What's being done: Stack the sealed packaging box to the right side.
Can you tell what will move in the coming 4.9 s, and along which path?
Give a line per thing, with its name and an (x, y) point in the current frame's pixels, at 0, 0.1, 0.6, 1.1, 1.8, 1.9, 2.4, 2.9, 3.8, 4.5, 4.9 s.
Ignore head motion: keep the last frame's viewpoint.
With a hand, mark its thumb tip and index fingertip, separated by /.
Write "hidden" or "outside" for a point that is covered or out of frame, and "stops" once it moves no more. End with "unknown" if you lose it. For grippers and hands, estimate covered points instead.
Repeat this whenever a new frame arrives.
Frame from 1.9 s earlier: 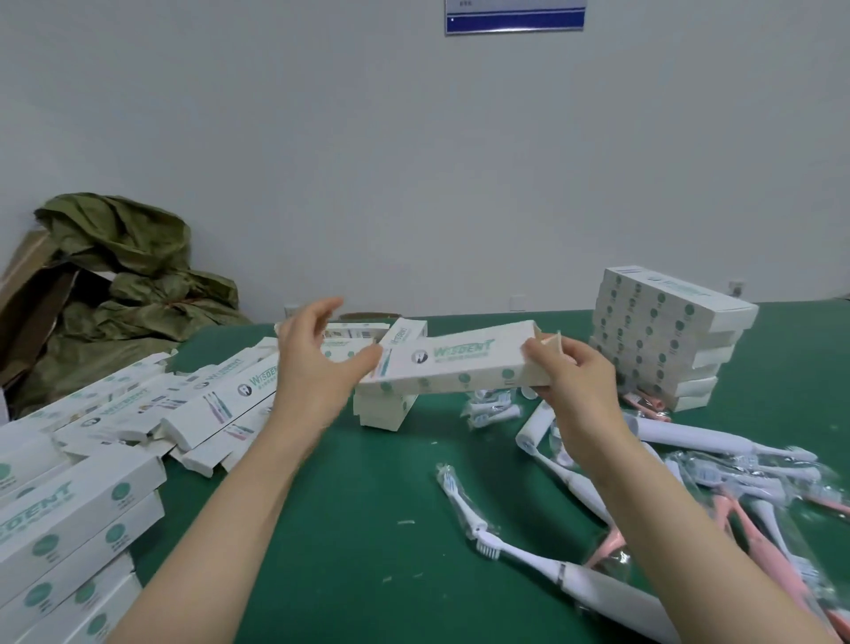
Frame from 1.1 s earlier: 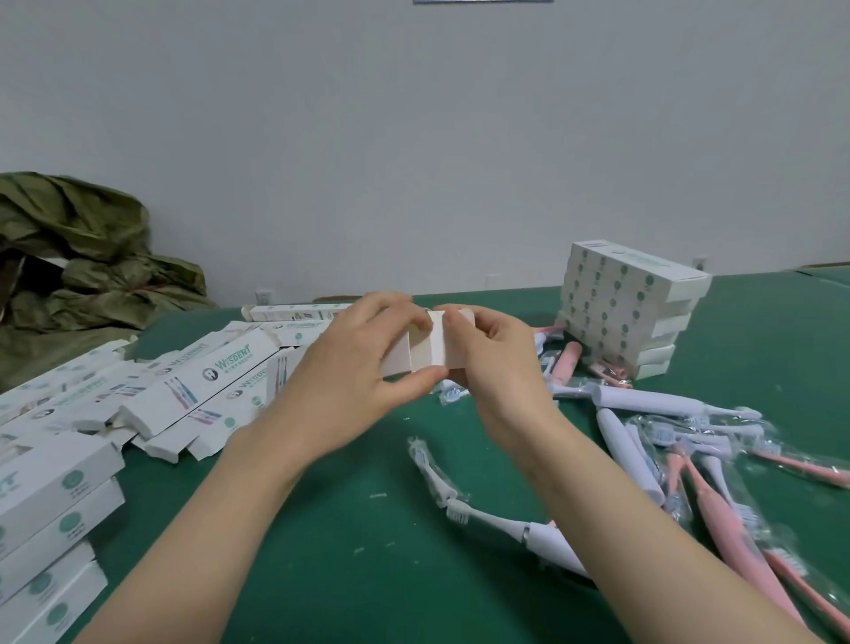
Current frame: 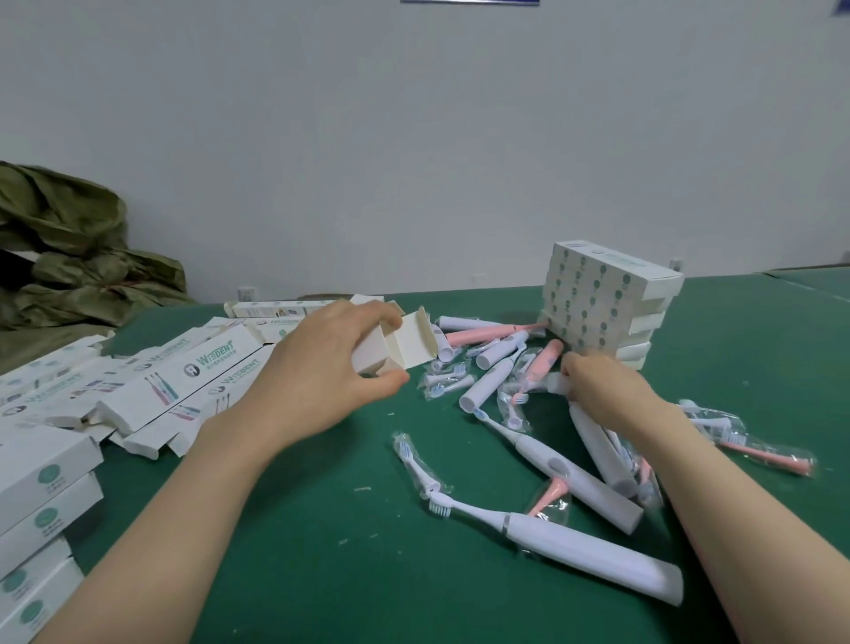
white Wisdent toothbrush box: (369, 353) (370, 355) (299, 400) (349, 398) (355, 356) (356, 358) (376, 361) (382, 361) (385, 361) (387, 355) (398, 352)
white electric toothbrush: (624, 398) (625, 400) (477, 270) (432, 321) (376, 347) (378, 352) hidden hidden (406, 369) (414, 366) (420, 365)
white brush head in clear wrapper: (416, 466) (416, 466) (416, 466) (416, 466) (408, 453) (409, 456) (425, 314) (403, 346) hidden hidden hidden
white brush head in clear wrapper: (513, 409) (513, 409) (513, 409) (513, 409) (513, 409) (513, 409) hidden hidden (510, 399) (476, 281) (448, 317)
left hand: (408, 371)/(405, 322) (406, 369)/(407, 321) (399, 375)/(397, 334) (428, 367)/(418, 324) (396, 375)/(395, 315) (398, 379)/(401, 318) (410, 388)/(408, 334) (409, 386)/(413, 329) (418, 394)/(413, 312) (422, 387)/(414, 309) (437, 387)/(419, 296)
right hand: (586, 377)/(571, 359) (572, 357)/(554, 348) (530, 223)/(554, 198) (481, 268)/(501, 253) (388, 445)/(415, 434) (405, 451)/(428, 459) (431, 299)/(453, 278) (409, 350)/(407, 320) (520, 401)/(549, 363) (464, 282)/(484, 266) (441, 318)/(452, 295)

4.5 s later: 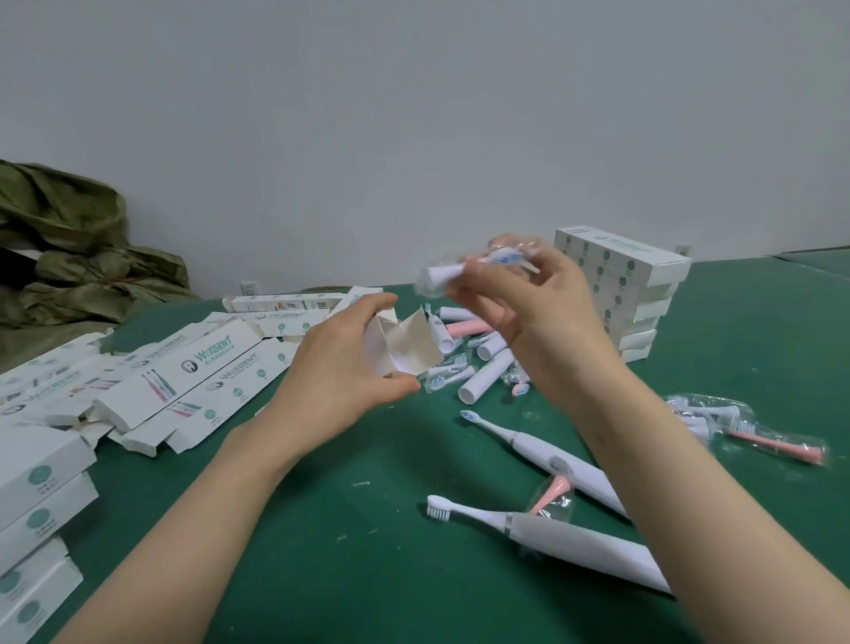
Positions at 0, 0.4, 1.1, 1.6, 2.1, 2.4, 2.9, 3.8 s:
white Wisdent toothbrush box: (382, 348) (394, 345) (394, 345) (390, 332) (383, 332) (383, 353) (391, 358) (397, 358)
white electric toothbrush: (406, 360) (412, 359) (413, 343) (413, 331) hidden hidden hidden hidden
white brush head in clear wrapper: (471, 270) (444, 308) (419, 338) hidden hidden hidden hidden hidden
left hand: (419, 380)/(409, 300) (434, 380)/(414, 287) (447, 378)/(418, 282) (451, 345)/(399, 257) (418, 315)/(411, 299) (436, 383)/(396, 297) (424, 381)/(395, 356) (414, 402)/(394, 350)
right hand: (459, 271)/(480, 254) (436, 310)/(448, 285) (421, 328)/(413, 323) (425, 288)/(436, 328) (427, 283)/(415, 343) (438, 316)/(427, 343) (439, 320)/(416, 286) (485, 289)/(458, 289)

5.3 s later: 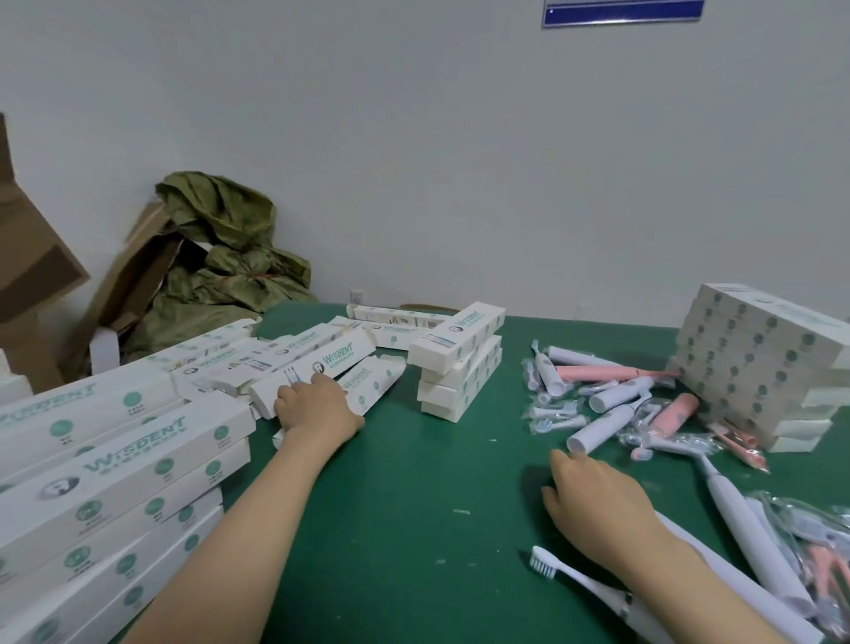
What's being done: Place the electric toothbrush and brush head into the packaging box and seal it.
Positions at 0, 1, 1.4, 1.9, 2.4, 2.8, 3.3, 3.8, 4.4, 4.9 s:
white Wisdent toothbrush box: (348, 397) (578, 343) (557, 353) (550, 370) (545, 363) (544, 367) (548, 336) (530, 353) (579, 397) (551, 433)
left hand: (356, 414)/(316, 390) (559, 379)/(501, 285) (580, 366)/(544, 295) (592, 400)/(557, 337) (570, 384)/(568, 344) (566, 392)/(560, 360) (585, 370)/(553, 304) (480, 257)/(468, 248) (593, 406)/(588, 350) (581, 374)/(569, 391)
right hand: (541, 470)/(557, 474) (612, 344)/(586, 347) (580, 347)/(580, 418) (569, 339)/(547, 295) (553, 355)/(537, 304) (546, 351)/(532, 318) (601, 306)/(577, 278) (561, 388)/(537, 392) (622, 317)/(579, 366) (580, 339)/(549, 382)

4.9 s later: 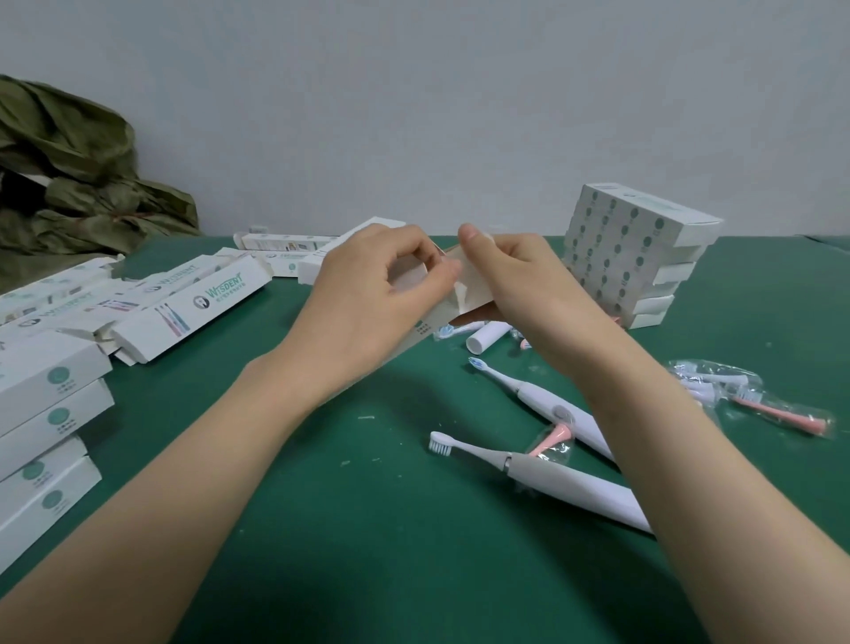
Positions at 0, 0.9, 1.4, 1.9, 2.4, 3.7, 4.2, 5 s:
white Wisdent toothbrush box: (418, 312) (397, 296) (286, 354) (332, 319) (366, 294) (372, 281) (372, 288) (373, 290)
white electric toothbrush: (558, 410) (562, 413) (542, 220) (572, 170) (525, 188) (391, 267) hidden hidden
white brush head in clear wrapper: (455, 317) (455, 317) (455, 317) (455, 317) (455, 317) (439, 311) (431, 226) (433, 226)
left hand: (456, 259)/(446, 278) (425, 304)/(431, 253) (395, 330)/(387, 284) (403, 305)/(397, 258) (405, 298)/(403, 245) (398, 290)/(402, 241) (414, 295)/(395, 270) (425, 295)/(401, 217)
right hand: (458, 228)/(433, 277) (587, 462)/(600, 437) (553, 223)/(559, 214) (617, 139)/(677, 98) (573, 164)/(625, 140) (448, 311)/(432, 299) (469, 213)/(461, 210) (447, 219)/(441, 213)

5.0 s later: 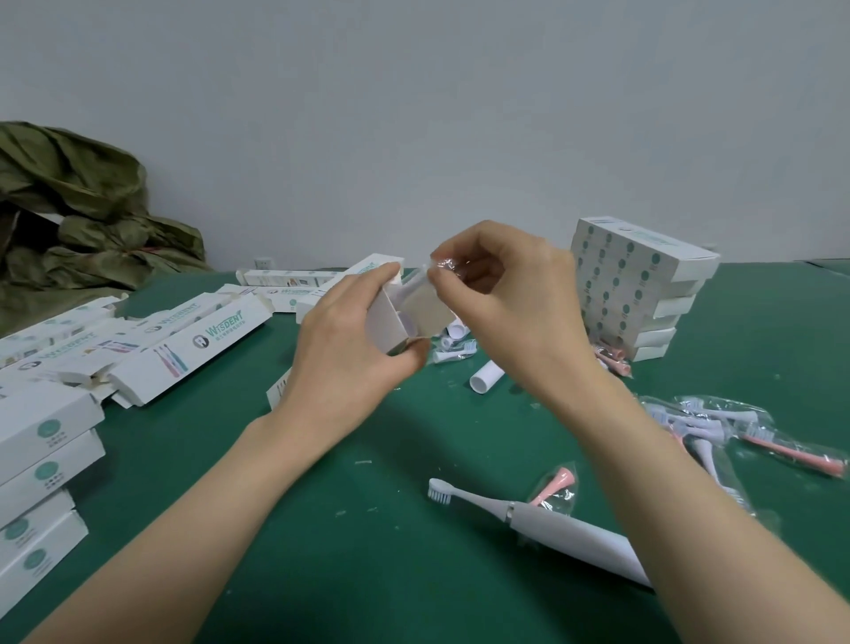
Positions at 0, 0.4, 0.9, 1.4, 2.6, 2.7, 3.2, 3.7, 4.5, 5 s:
white Wisdent toothbrush box: (369, 335) (379, 332) (326, 326) (324, 332) (353, 333) (352, 333) (354, 300) (349, 295) (374, 343) (366, 304)
white brush head in clear wrapper: (454, 353) (454, 353) (454, 353) (476, 273) (415, 282) (406, 289) hidden hidden hidden hidden
left hand: (421, 338)/(397, 261) (433, 342)/(408, 263) (398, 336)/(382, 266) (405, 352)/(393, 285) (411, 345)/(392, 270) (412, 345)/(392, 270) (428, 319)/(387, 238) (413, 306)/(400, 281) (418, 370)/(408, 305) (375, 362)/(350, 313)
right hand: (441, 266)/(434, 261) (416, 285)/(433, 280) (479, 322)/(461, 317) (479, 255)/(471, 279) (415, 286)/(419, 254) (418, 284)/(423, 262) (429, 271)/(415, 301) (422, 249)/(385, 291) (429, 308)/(435, 278) (483, 277)/(451, 294)

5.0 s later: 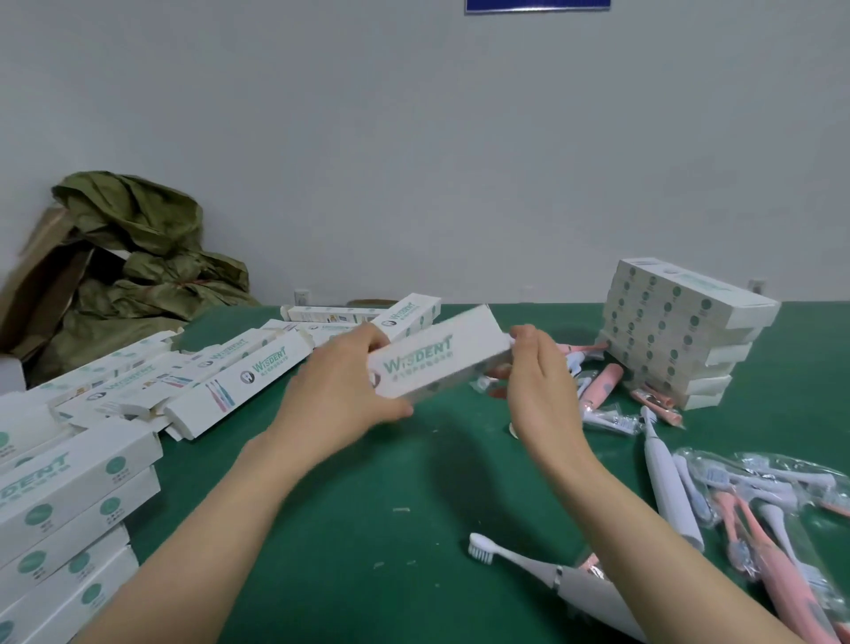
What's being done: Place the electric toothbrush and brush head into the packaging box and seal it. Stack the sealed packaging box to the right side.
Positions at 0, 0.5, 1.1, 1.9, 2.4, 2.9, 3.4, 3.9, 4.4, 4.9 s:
white Wisdent toothbrush box: (418, 361) (404, 310) (371, 309) (371, 309) (371, 309) (371, 309) (371, 309) (371, 309) (371, 309) hidden
white Wisdent toothbrush box: (239, 382) (239, 382) (239, 382) (267, 388) (214, 349) (470, 371) hidden (439, 344) (423, 349) (393, 369)
left hand: (416, 407)/(393, 357) (414, 309)/(386, 302) (366, 267)/(359, 287) (284, 406)/(254, 390) (292, 381)/(233, 378) (419, 450)/(372, 351) (417, 302)/(373, 234) (484, 365)/(456, 294) (470, 371)/(449, 322) (429, 294)/(407, 249)
right hand: (526, 325)/(493, 340) (449, 448)/(459, 460) (456, 447)/(459, 454) (451, 443)/(455, 450) (451, 436)/(454, 445) (501, 321)/(506, 325) (440, 382)/(483, 482) (465, 309)/(433, 345) (458, 312)/(447, 277) (486, 286)/(462, 291)

